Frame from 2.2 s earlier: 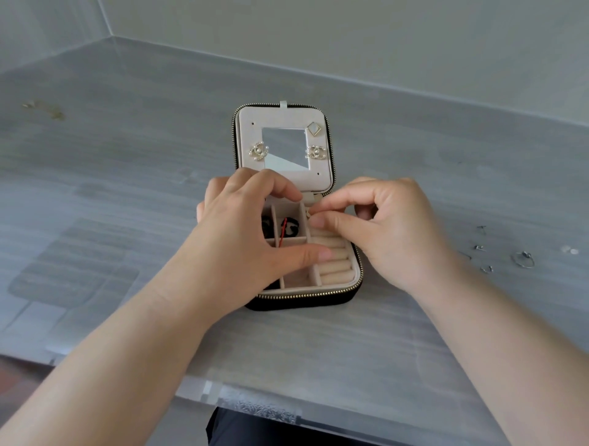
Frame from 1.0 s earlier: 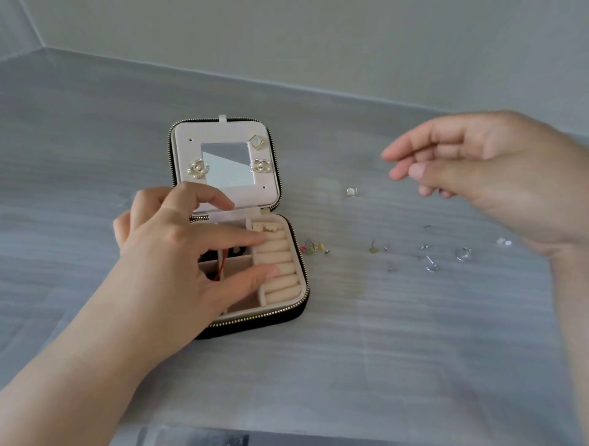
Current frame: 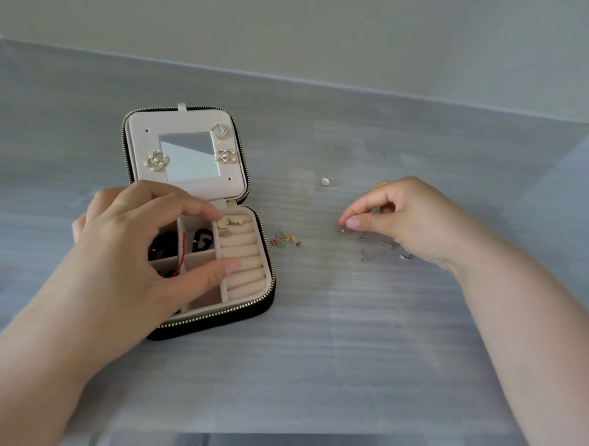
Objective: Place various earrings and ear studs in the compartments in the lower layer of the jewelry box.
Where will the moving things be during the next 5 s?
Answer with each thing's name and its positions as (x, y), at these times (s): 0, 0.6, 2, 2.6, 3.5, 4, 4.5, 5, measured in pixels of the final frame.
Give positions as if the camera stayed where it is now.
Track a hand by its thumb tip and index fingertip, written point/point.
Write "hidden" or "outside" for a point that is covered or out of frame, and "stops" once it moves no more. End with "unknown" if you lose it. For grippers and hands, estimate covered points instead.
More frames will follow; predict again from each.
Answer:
gold stud earring: (343, 231) (333, 224) (211, 228) (219, 240) (232, 219) (222, 227) (226, 227) (228, 229)
left hand: (238, 267)/(226, 224) (240, 268)/(230, 223) (223, 232)/(230, 234) (230, 241)/(231, 243) (214, 265)/(192, 163) (222, 262)/(202, 159) (208, 255)/(227, 197) (210, 243)/(246, 225)
right hand: (339, 221)/(336, 223) (326, 228)/(324, 221) (219, 227)/(220, 212) (218, 255)/(215, 231) (225, 237)/(222, 208) (215, 242)/(210, 226) (244, 232)/(229, 236) (283, 245)/(281, 228)

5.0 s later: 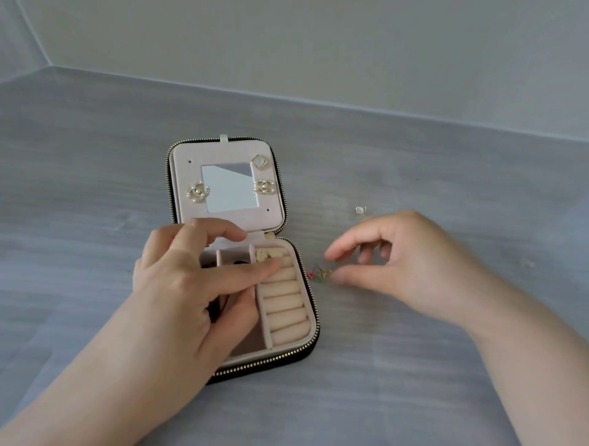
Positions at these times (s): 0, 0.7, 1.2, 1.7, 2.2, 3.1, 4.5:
yellow stud earring: hidden (335, 271) (290, 275) (261, 276) (289, 268) (257, 284) hidden
pink stud earring: (310, 275) (310, 275) hidden hidden hidden hidden (259, 271)
left hand: (253, 283)/(286, 262) (255, 287)/(267, 237) (279, 304)/(272, 276) (266, 267)/(267, 296) (261, 288)/(261, 265) (267, 299)/(258, 268) (281, 282)/(273, 290)
right hand: (322, 282)/(321, 264) (327, 281)/(328, 274) (288, 297)/(290, 289) (260, 293)/(248, 268) (287, 273)/(275, 268) (297, 266)/(264, 247) (261, 262)/(260, 267)

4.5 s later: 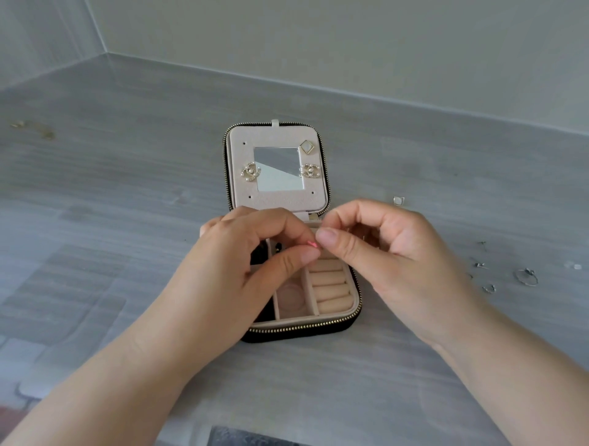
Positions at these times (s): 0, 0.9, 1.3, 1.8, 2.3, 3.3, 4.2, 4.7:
pink stud earring: (313, 244) (324, 257) (316, 257) stops
green stud earring: (357, 261) (357, 261) (357, 261) (357, 261) (357, 261) (324, 258) stops
tiny gold stud: hidden hidden hidden (370, 262) hidden hidden (365, 259) (328, 243)
left hand: (334, 254)/(325, 261) (292, 253)/(311, 244) (294, 256)/(312, 254) (291, 245)/(325, 255) (281, 243)/(326, 244) (291, 253)/(310, 251) (312, 262)/(332, 233) (333, 279)/(331, 226)
right hand: (315, 235)/(313, 240) (314, 244)/(311, 256) (306, 244)/(309, 255) (387, 205)/(386, 220) (348, 271)/(350, 254) (309, 242)/(307, 255) (352, 267)/(362, 261) (343, 252)/(347, 222)

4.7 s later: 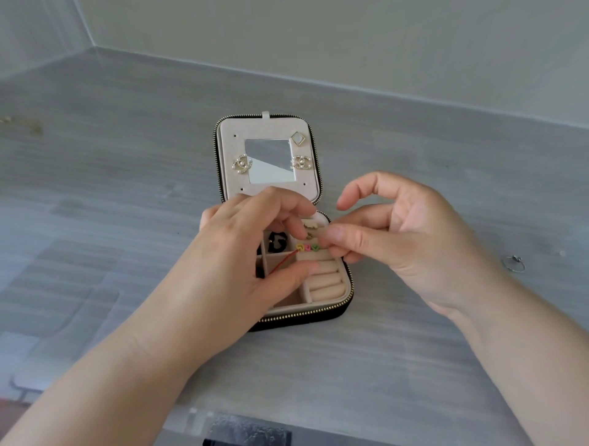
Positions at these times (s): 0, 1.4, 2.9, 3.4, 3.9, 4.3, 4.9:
tiny gold stud: (318, 232) (305, 234) hidden (306, 260) stops
thin metal stud: (349, 240) (349, 240) (349, 240) (353, 216) (307, 251) (306, 255) hidden
left hand: (324, 267)/(321, 215) (309, 240)/(311, 260) (280, 240)/(314, 255) (272, 236)/(310, 232) (277, 248)/(297, 251) (275, 245)/(299, 260) (286, 250)/(323, 256)
right hand: (333, 239)/(337, 211) (307, 246)/(300, 240) (361, 216)/(364, 216) (344, 224)/(348, 226) (301, 250)/(299, 256) (294, 254)/(300, 244) (363, 262)/(366, 248)

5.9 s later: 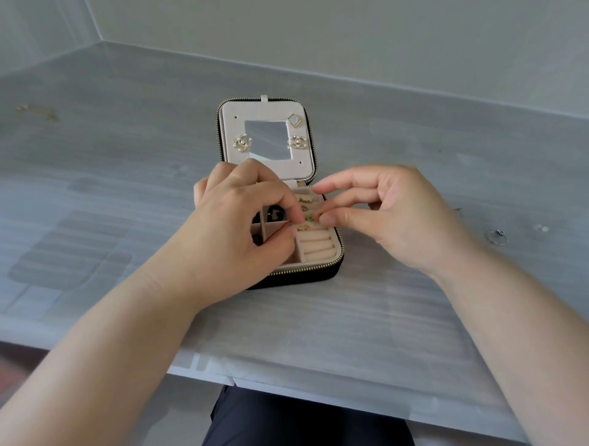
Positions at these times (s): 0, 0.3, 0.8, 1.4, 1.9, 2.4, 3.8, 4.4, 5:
tiny silver stud: hidden hidden (418, 225) (419, 221) (416, 215) (357, 192) (324, 219) (321, 219) (318, 218)
left hand: (298, 227)/(305, 223) (298, 228)/(307, 224) (295, 226)/(319, 224) (300, 226)/(330, 224) (298, 229)/(303, 215) (295, 229)/(302, 217) (297, 234)/(306, 214) (299, 232)/(327, 226) (300, 241)/(290, 208)
right hand: (312, 217)/(306, 189) (308, 223)/(294, 200) (432, 123)/(436, 113) (408, 224)/(411, 219) (410, 219)/(415, 223) (360, 196)/(353, 194) (328, 217)/(326, 220) (409, 186)/(406, 165) (368, 175)/(366, 170)

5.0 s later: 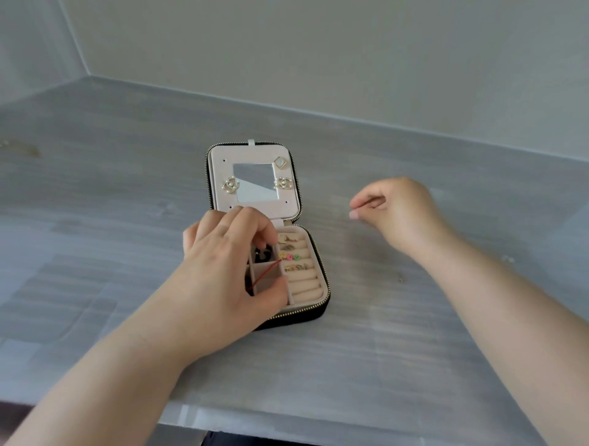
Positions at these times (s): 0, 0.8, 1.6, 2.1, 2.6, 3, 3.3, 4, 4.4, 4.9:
square pearl earring: (352, 210) (303, 198) (233, 160) (239, 167) (288, 143) (291, 123) (275, 139) (269, 146) (285, 129) (309, 118)
black zippered jewelry box: (266, 257) (266, 257) (266, 257) (266, 257) (268, 257) (286, 265) stops
left hand: (287, 284)/(277, 252) (289, 283)/(285, 245) (289, 254)/(203, 164) (290, 255)/(209, 158) (292, 258)/(219, 156) (278, 201)/(236, 120) (277, 202)/(253, 123) (280, 201)/(249, 125) (276, 199)/(253, 136) (276, 202)/(253, 134)
right hand: (349, 211)/(347, 207) (300, 200)/(297, 185) (239, 157)/(229, 160) (245, 162)/(236, 166) (291, 137)/(278, 134) (291, 124)/(281, 118) (275, 134)/(265, 133) (283, 143)/(264, 145) (293, 126)/(278, 117) (308, 123)/(292, 125)

